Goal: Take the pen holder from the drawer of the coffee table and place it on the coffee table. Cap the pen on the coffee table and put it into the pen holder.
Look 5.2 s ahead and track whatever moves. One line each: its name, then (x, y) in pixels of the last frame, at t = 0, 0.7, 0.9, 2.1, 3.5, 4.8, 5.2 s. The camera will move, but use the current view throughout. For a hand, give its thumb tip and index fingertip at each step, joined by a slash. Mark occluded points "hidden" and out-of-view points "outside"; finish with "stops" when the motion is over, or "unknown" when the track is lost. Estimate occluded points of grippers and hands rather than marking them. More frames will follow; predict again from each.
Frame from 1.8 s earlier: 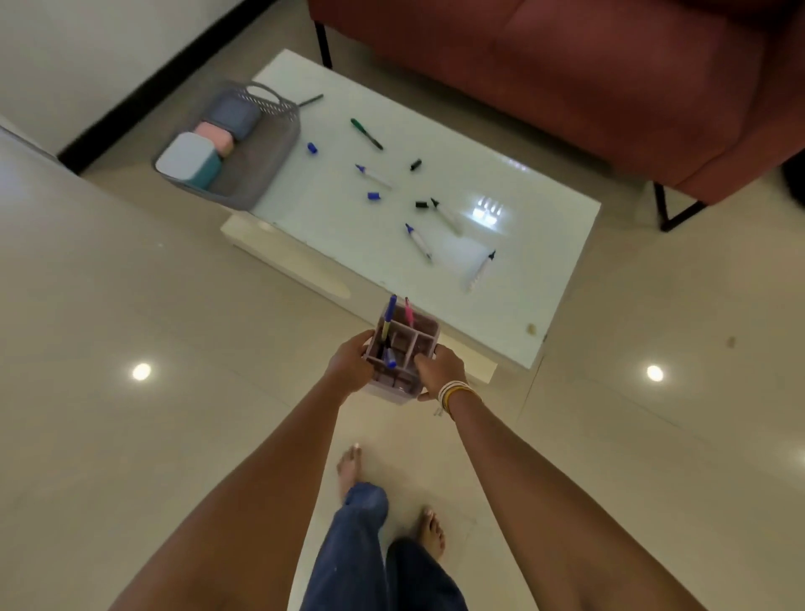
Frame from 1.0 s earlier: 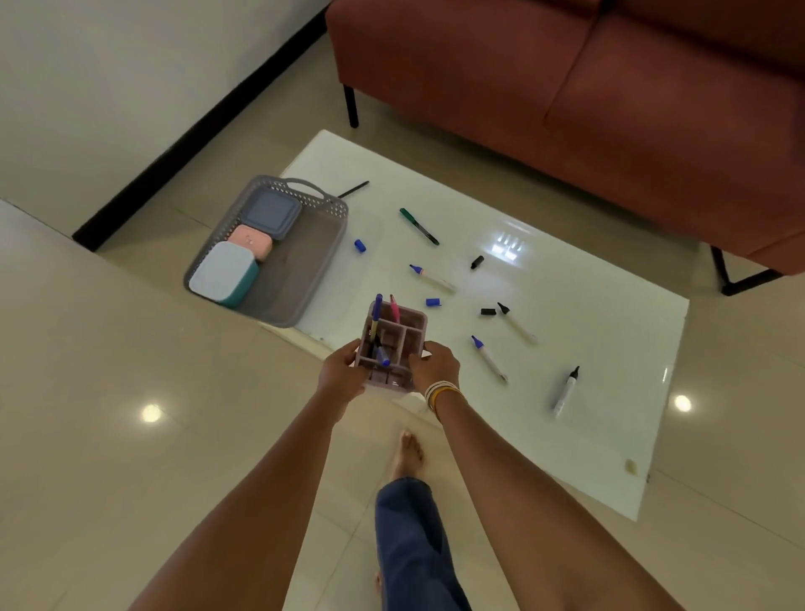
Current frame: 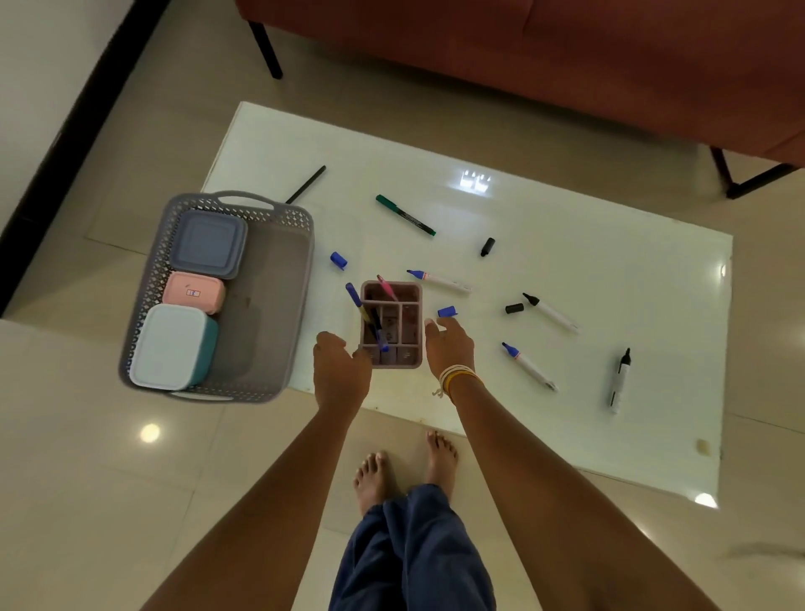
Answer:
white marker with blue tip: (530, 367) (520, 358) (520, 361) (493, 322) (418, 322) (481, 318) (481, 318)
blue marker cap: (447, 311) (447, 311) (447, 311) (470, 299) (432, 290) (491, 318) (491, 318)
left hand: (364, 348)/(347, 343) (478, 344)/(461, 341) (472, 313)/(458, 326) (466, 291)/(471, 296) (359, 351)/(350, 346) (498, 346)/(499, 343) (526, 316)/(519, 311)
right hand: (431, 319)/(438, 318) (527, 372)/(541, 354) (529, 372)/(535, 357) (496, 330)/(505, 325) (411, 324)/(418, 316) (548, 325)/(558, 311) (562, 328)/(566, 325)

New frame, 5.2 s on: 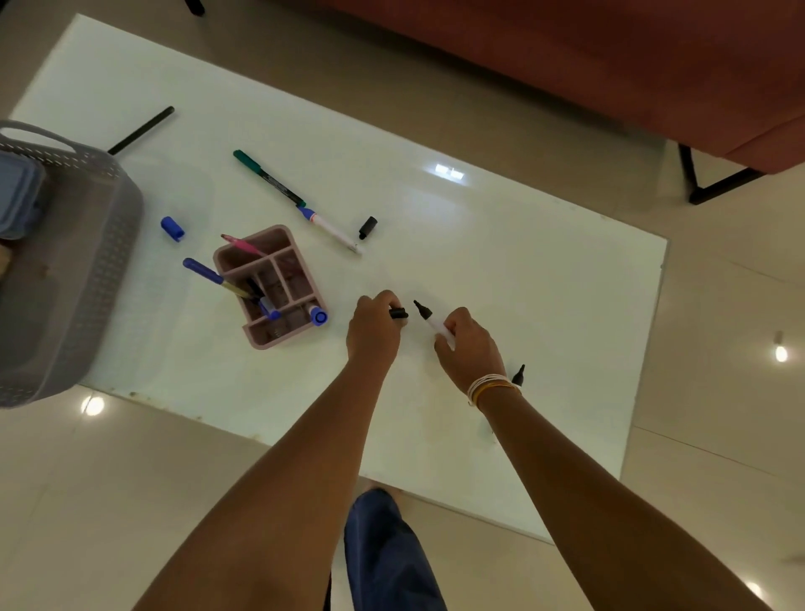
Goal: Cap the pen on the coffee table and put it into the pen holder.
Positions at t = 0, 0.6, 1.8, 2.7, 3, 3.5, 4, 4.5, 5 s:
white marker with black tip: (438, 325) (415, 368) (281, 347) (284, 308) (280, 313) (280, 324) (295, 315) stops
black marker cap: (398, 312) (353, 360) (255, 341) (299, 276) (304, 285) (306, 294) (308, 303) stops
white marker with black tip: (517, 379) (517, 379) (517, 379) (517, 379) (517, 379) (517, 379) (517, 379) (512, 388) (481, 324)
left hand: (402, 316)/(396, 309) (366, 371)/(363, 362) (267, 367)/(276, 351) (247, 330)/(248, 341) (255, 331)/(260, 349) (253, 330)/(258, 344) (273, 386)/(284, 391) (409, 374)/(418, 378) (402, 291)/(408, 286)
right hand: (443, 335)/(449, 331) (420, 385)/(420, 375) (247, 360)/(263, 376) (300, 250)/(262, 291) (305, 263)/(263, 279) (277, 304)/(261, 309) (342, 341)/(331, 336) (507, 401)/(531, 404) (485, 329)/(488, 328)

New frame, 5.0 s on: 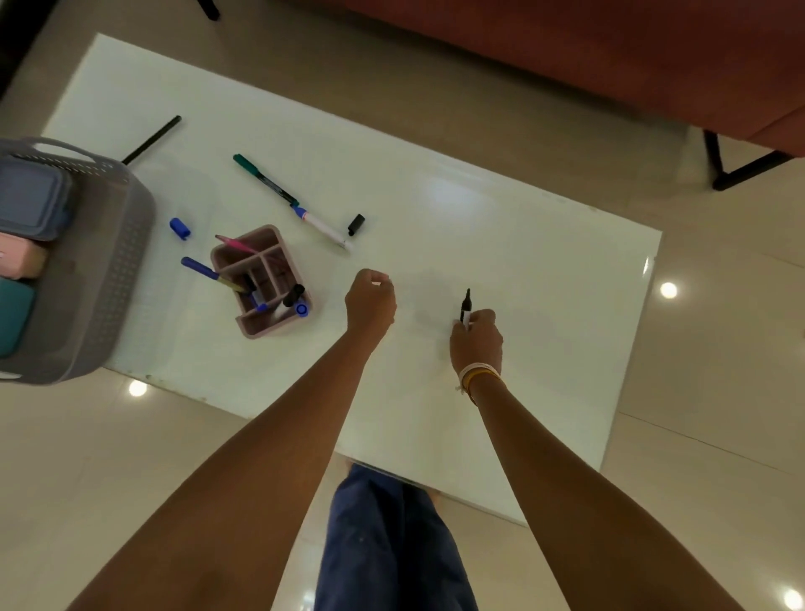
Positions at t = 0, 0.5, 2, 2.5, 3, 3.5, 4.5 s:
pink pen holder: (259, 281) (259, 281) (259, 281) (259, 281) (259, 281) (256, 283) (206, 281)
white marker with black tip: (465, 316) (422, 264) (376, 348) (269, 274) (236, 228) (169, 237) (169, 237)
black marker cap: (356, 224) (365, 225) (377, 317) (276, 217) (238, 202) (144, 230) (144, 230)
white marker with blue tip: (322, 227) (322, 227) (322, 227) (322, 227) (322, 227) (322, 227) (294, 241)
left hand: (382, 285)/(389, 281) (364, 227)/(364, 212) (316, 342)/(328, 330) (233, 339)/(240, 336) (214, 300)/(219, 301) (233, 309)/(229, 292) (140, 298)/(158, 295)
right hand: (463, 322)/(468, 321) (420, 269)/(425, 267) (375, 295)/(380, 345) (266, 231)/(248, 249) (238, 217)/(246, 205) (286, 272)/(282, 258) (291, 256)/(309, 242)

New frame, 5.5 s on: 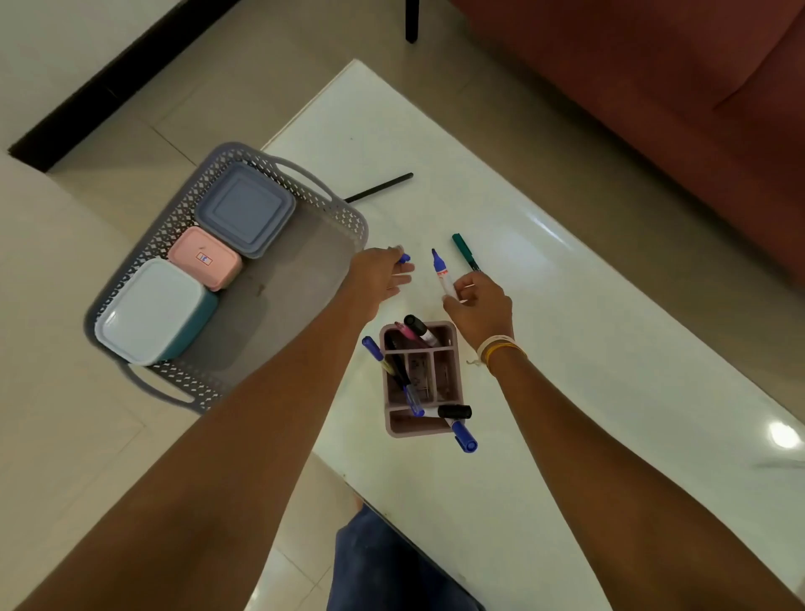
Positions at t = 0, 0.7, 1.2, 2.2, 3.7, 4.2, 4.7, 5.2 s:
pink pen holder: (421, 379) (421, 379) (421, 379) (410, 373) (390, 302) (387, 313) (395, 329) (390, 329)
white marker with blue tip: (447, 281) (437, 280) (457, 270) (358, 279) stops
blue marker cap: (404, 258) (407, 276) (441, 247) (343, 271) stops
green pen: (469, 257) (469, 257) (469, 257) (469, 257) (391, 201) (517, 283) (472, 334) (451, 289)
black pen with blue cap: (379, 188) (379, 188) (379, 188) (379, 188) (383, 215) (516, 296) (441, 344) (441, 361)
left hand: (398, 250)/(406, 259) (417, 272)/(418, 277) (367, 280)/(367, 283) (383, 384)/(370, 354) (396, 333)/(379, 316) (402, 345)/(374, 334) (407, 370)/(400, 361) (384, 381)/(370, 368)
right hand: (444, 294)/(453, 289) (446, 299)/(443, 288) (472, 298)/(469, 299) (438, 361)/(440, 330) (399, 210)/(400, 202) (493, 301)/(501, 304) (449, 354)/(465, 332) (439, 294)/(448, 284)

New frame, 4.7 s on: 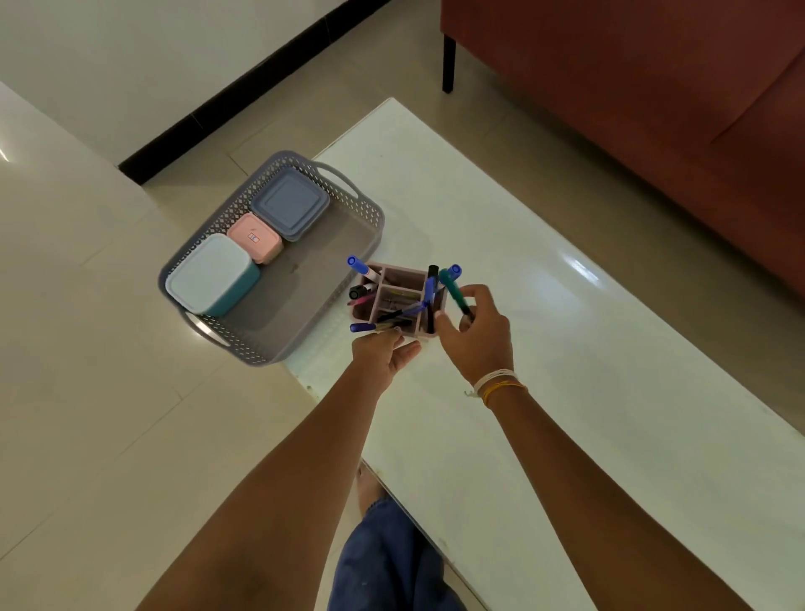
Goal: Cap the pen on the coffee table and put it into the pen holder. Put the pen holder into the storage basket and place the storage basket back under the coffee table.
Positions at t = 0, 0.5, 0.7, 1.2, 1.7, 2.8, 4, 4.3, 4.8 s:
pink pen holder: (399, 301) (394, 300) (394, 300) (394, 300) (406, 307) (290, 270) (215, 501) stops
gray storage basket: (270, 258) (270, 258) (270, 258) (270, 258) (270, 258) (270, 258) (271, 375) (260, 433) (196, 516)
green pen: (458, 297) (443, 253) (433, 261) (229, 461) stops
black pen with blue cap: (430, 302) (429, 316) (434, 304) (443, 279) (266, 421) stops
left hand: (406, 337)/(401, 331) (385, 343)/(375, 334) (380, 344)/(361, 321) (350, 315)/(355, 310) (369, 323)/(365, 321) (261, 294)/(260, 304) (222, 494)/(225, 462) (198, 570)/(206, 523) outside/(120, 596)
right hand: (437, 313)/(453, 297) (430, 257)/(439, 253) (419, 260)/(430, 248) (444, 279)/(453, 265) (442, 332)/(432, 322) (316, 292)/(318, 278) (305, 468)/(315, 439) (284, 555)/(298, 516) outside/(233, 601)

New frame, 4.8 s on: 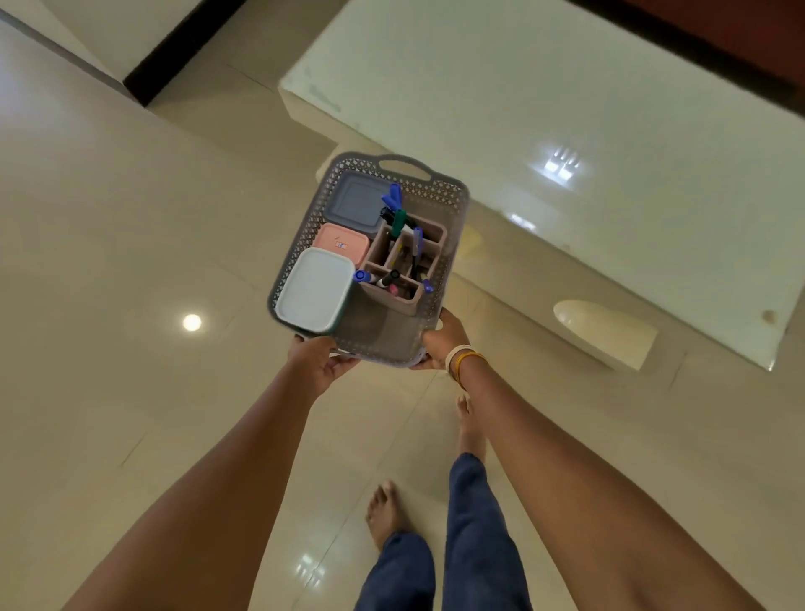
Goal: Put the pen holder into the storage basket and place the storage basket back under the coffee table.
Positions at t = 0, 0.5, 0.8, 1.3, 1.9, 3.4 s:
gray storage basket: (370, 259) (343, 266) (336, 260) (364, 239) (391, 208) (417, 195)
left hand: (340, 351)/(327, 328) (306, 346)/(288, 325) (305, 331)/(290, 312) (339, 300)/(329, 284) (364, 242)/(366, 242) (408, 235)/(400, 210)
right hand: (416, 339)/(422, 311) (378, 342)/(382, 319) (364, 323)/(367, 307) (388, 292)/(387, 282) (415, 255)/(413, 249) (423, 242)/(444, 226)

